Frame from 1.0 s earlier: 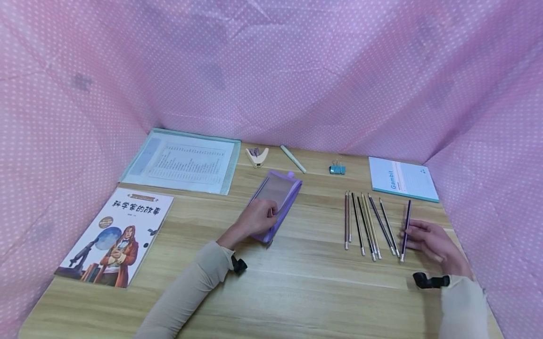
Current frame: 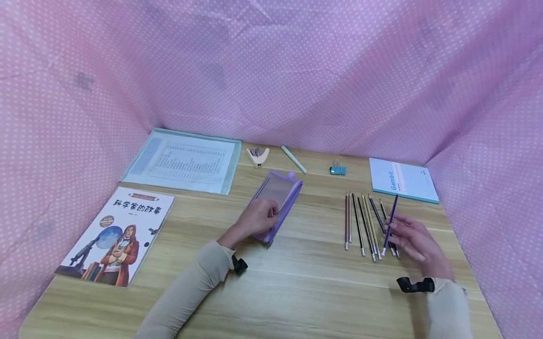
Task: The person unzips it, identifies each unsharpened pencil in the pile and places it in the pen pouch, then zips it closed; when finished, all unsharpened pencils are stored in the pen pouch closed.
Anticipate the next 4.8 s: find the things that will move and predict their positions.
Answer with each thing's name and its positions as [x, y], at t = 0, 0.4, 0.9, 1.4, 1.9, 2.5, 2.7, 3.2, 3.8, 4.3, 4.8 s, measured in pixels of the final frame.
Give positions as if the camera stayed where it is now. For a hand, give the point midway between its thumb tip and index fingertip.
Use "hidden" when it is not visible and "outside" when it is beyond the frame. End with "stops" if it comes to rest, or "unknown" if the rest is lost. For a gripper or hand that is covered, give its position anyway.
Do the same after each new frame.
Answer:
dark blue pencil: [390, 224] [375, 223] [351, 217] [325, 218] [302, 217] [292, 214] [290, 215] [285, 212] hidden hidden hidden
right hand: [393, 223] [378, 220] [351, 214] [325, 213] [303, 213] [292, 210] [290, 208] [288, 207] [290, 206] [309, 202] [337, 203]

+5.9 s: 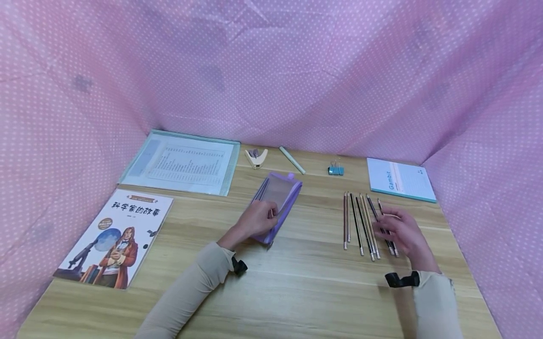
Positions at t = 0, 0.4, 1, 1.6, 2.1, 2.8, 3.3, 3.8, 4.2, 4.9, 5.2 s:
yellow pencil: [372, 227] [372, 227] [372, 227] [372, 227] [373, 226] [375, 225] [375, 222] [372, 220] [369, 220] [354, 221] [345, 221]
right hand: [380, 216] [378, 220] [374, 224] [374, 225] [373, 226] [375, 223] [376, 218] [373, 216] [371, 216] [356, 215] [346, 213]

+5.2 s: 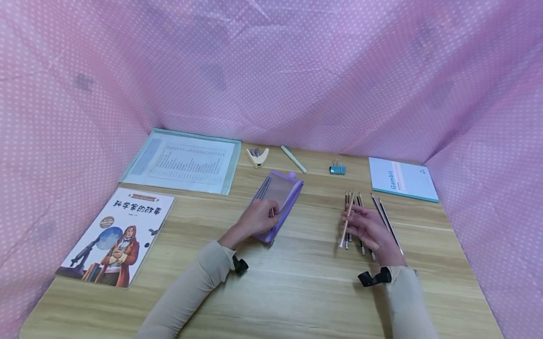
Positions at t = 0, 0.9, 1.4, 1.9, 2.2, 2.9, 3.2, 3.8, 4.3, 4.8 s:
yellow pencil: [347, 220] [320, 219] [307, 218] [294, 214] [292, 213] [285, 214] [284, 214] [284, 214] hidden hidden
right hand: [348, 213] [319, 211] [307, 212] [293, 212] [291, 210] [287, 206] [286, 206] [286, 205] [286, 204] [301, 201]

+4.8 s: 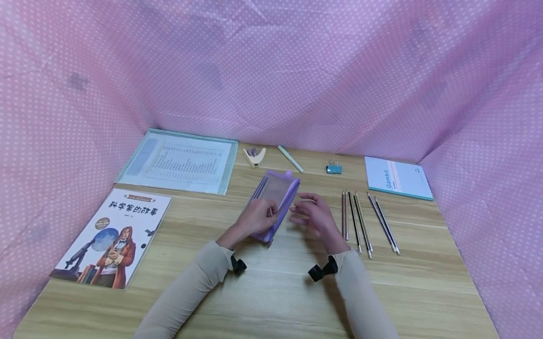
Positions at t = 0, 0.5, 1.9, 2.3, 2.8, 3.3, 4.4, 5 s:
right hand: [298, 200] [319, 206] [372, 215] [377, 218] [374, 220] [366, 224] [366, 229] [366, 223]

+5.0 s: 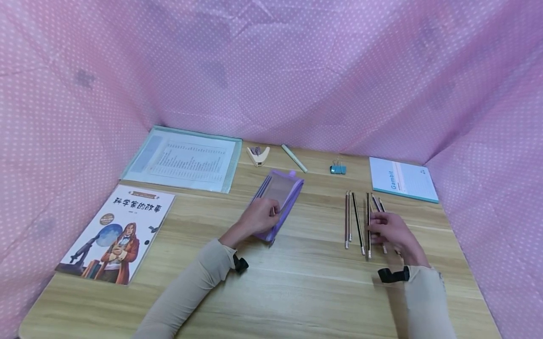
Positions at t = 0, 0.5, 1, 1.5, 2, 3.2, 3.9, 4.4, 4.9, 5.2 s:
black pencil: [369, 226] [368, 224] [369, 222] [368, 221] [357, 222] [311, 220] [294, 213] [290, 213] [286, 211] [283, 213]
right hand: [369, 224] [368, 222] [368, 221] [367, 221] [356, 220] [308, 217] [291, 212] [289, 208] [285, 207] [284, 205]

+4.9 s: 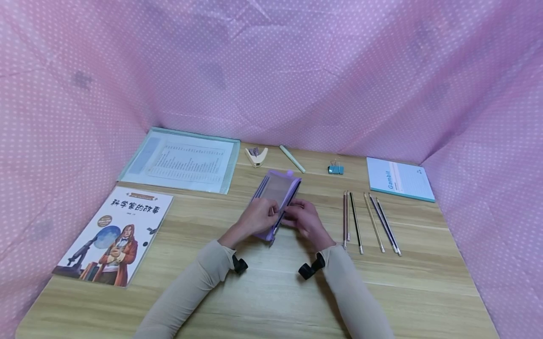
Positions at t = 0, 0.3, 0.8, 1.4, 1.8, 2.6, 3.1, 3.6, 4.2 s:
right hand: [283, 207] [283, 205] [287, 205] [311, 202] [331, 202] [363, 205] [366, 212] [359, 220] [357, 225]

